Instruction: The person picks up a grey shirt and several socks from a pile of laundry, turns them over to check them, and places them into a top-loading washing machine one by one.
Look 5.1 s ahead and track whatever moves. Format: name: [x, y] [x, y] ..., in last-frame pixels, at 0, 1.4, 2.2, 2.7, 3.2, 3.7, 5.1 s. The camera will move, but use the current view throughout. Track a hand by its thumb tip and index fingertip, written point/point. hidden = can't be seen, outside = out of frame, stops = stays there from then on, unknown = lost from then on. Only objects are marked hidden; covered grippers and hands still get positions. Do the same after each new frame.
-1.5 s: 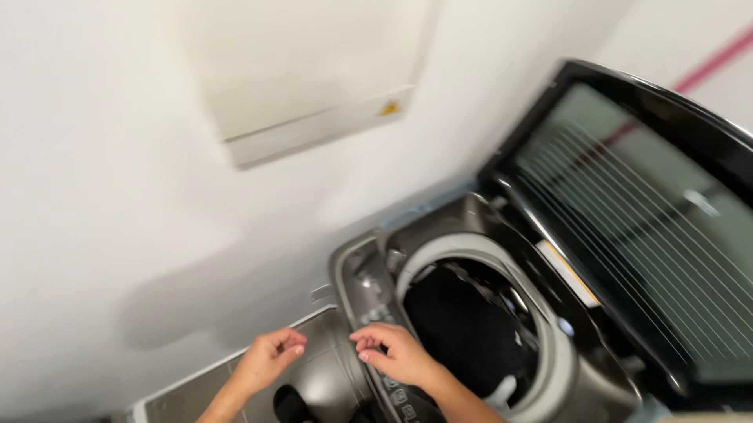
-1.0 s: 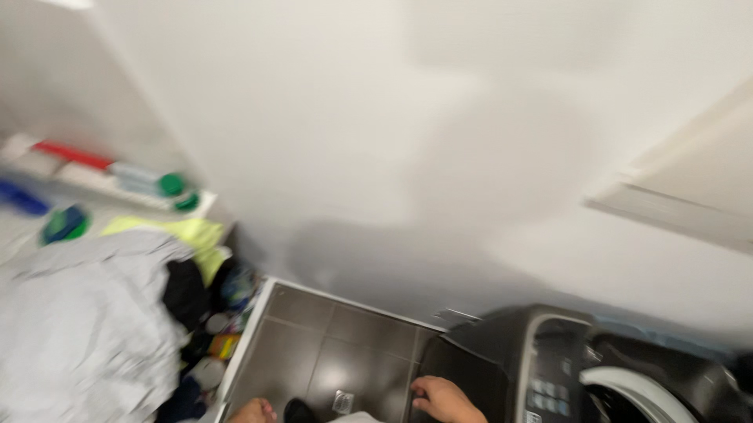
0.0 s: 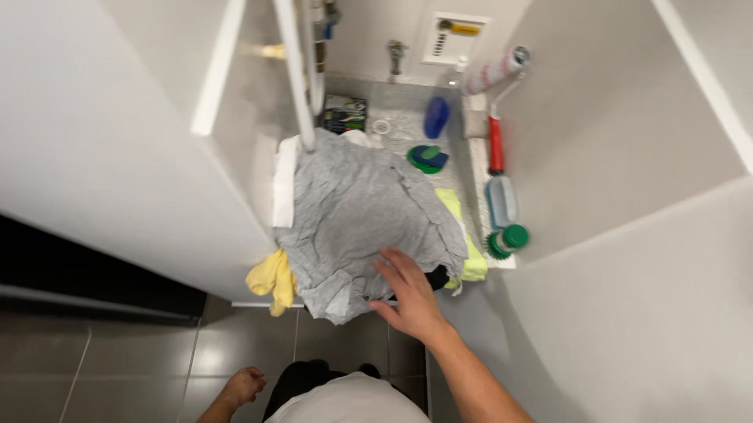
grey shirt: [365, 223] [402, 216] [512, 279] [481, 256] [505, 375] [490, 420] [443, 392]
left hand: [266, 380]/[264, 382] [263, 390]/[261, 393] [433, 257]/[439, 235] [443, 195]/[455, 174] [472, 400]/[486, 356] [505, 418]/[515, 416] [458, 375]/[458, 360]
right hand: [367, 305]/[375, 264] [456, 240]/[445, 232] [630, 269]/[610, 233] [607, 332]/[633, 305] outside/[612, 395] outside outside

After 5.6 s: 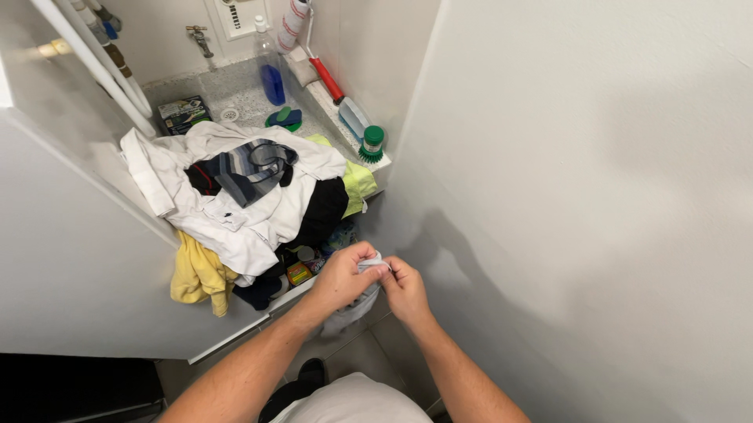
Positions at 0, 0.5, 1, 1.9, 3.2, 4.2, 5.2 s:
grey shirt: [356, 303] [343, 295] [310, 338] [200, 390] [225, 361] [242, 360] [234, 394]
left hand: [384, 270]/[374, 267] [325, 271]/[327, 266] [296, 337]/[296, 316] [147, 393]/[176, 364] [85, 386]/[100, 412] [213, 395]/[175, 359] [187, 386]/[191, 375]
right hand: [378, 268]/[374, 273] [368, 261]/[363, 257] [327, 311]/[326, 312] [219, 372]/[224, 366] [262, 273]/[263, 279] [268, 319]/[257, 305] [280, 313]/[262, 322]

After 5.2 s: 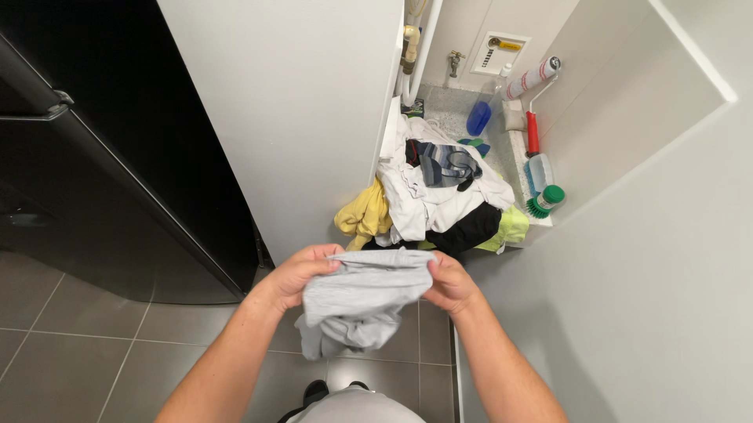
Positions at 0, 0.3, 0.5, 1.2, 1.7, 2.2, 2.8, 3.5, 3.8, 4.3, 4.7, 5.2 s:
grey shirt: [362, 296] [388, 278] [388, 276] [395, 269] [371, 281] [349, 266] [396, 285] [397, 280] [359, 277] [345, 263] [354, 265] [383, 294]
left hand: [340, 268]/[343, 264] [386, 305]/[382, 292] [344, 254]/[351, 254] [389, 298]/[376, 268] [346, 234]/[353, 238] [301, 210]/[306, 220] [380, 304]/[378, 279] [361, 254]/[367, 252] [351, 215]/[359, 225] [329, 188]/[340, 197] [360, 208]/[372, 213] [355, 279]/[344, 282]
right hand: [427, 264]/[410, 262] [405, 272]/[390, 252] [403, 265]/[400, 244] [404, 249]/[400, 212] [408, 283]/[415, 279] [391, 295]/[396, 290] [419, 223]/[404, 221] [413, 262]/[412, 241] [433, 232]/[446, 221] [367, 307]/[374, 303] [360, 267]/[368, 254] [412, 223]/[410, 237]

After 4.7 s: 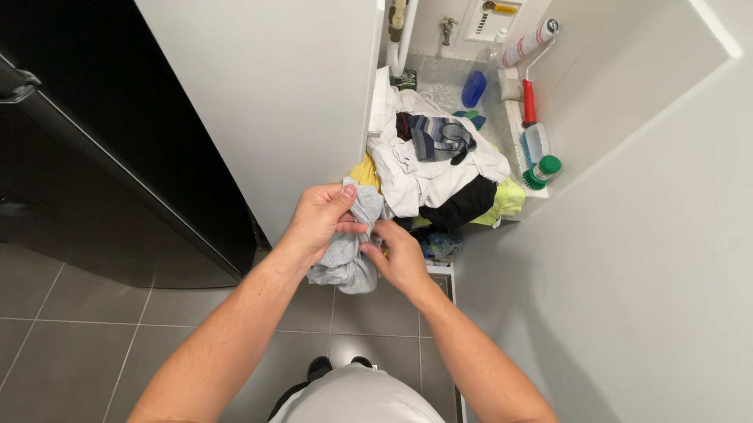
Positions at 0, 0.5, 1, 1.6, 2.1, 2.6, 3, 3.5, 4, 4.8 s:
grey shirt: [349, 244] [381, 272] [376, 237] [390, 240] [353, 263] [360, 251] [367, 265] [355, 238] [356, 234] [374, 281]
left hand: [353, 186]/[366, 192] [352, 258]/[341, 262] [381, 271]/[371, 272] [380, 271]/[358, 240] [364, 201]/[366, 210] [328, 203]/[314, 198] [334, 204]/[345, 205] [272, 179]/[281, 176] [255, 184]/[263, 180] [261, 235]/[259, 231]
right hand: [356, 246]/[364, 233] [408, 200]/[406, 215] [429, 188]/[419, 198] [430, 185]/[423, 187] [372, 258]/[385, 230] [429, 190]/[427, 199] [371, 229]/[378, 217] [445, 232]/[445, 215] [480, 234]/[477, 227] [522, 275]/[517, 272]

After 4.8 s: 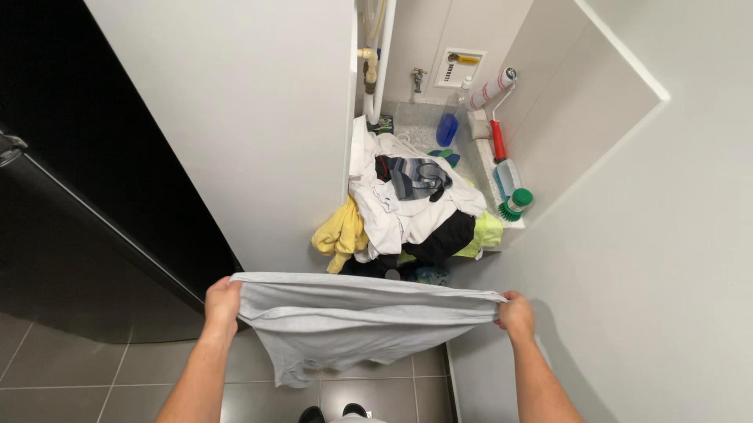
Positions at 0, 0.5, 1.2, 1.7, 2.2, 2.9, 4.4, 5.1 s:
grey shirt: [359, 320] [374, 320] [343, 293] [327, 291] [341, 291] [368, 321] [481, 317] outside
left hand: [243, 280]/[240, 276] [371, 294]/[379, 283] [306, 209]/[315, 227] [241, 250]/[244, 265] [371, 319]/[330, 269] [366, 286]/[367, 282] [462, 283]/[472, 267] [616, 407]/outside
right hand: [506, 304]/[501, 301] [382, 292]/[379, 280] [357, 313]/[354, 295] [376, 310]/[373, 295] [349, 306]/[344, 278] [406, 301]/[360, 264] [481, 341]/[487, 321] outside

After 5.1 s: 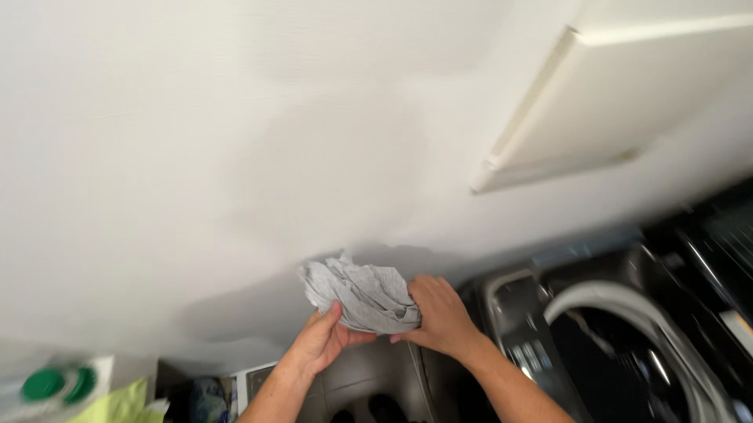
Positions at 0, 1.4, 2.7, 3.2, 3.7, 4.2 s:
grey shirt: [362, 296] outside outside outside [719, 372] [740, 401]
left hand: [336, 307]/[362, 295] [731, 418]/[735, 394] outside outside [680, 283]/[682, 274] [669, 298]/[650, 305]
right hand: [388, 346]/[407, 304] outside outside outside outside outside

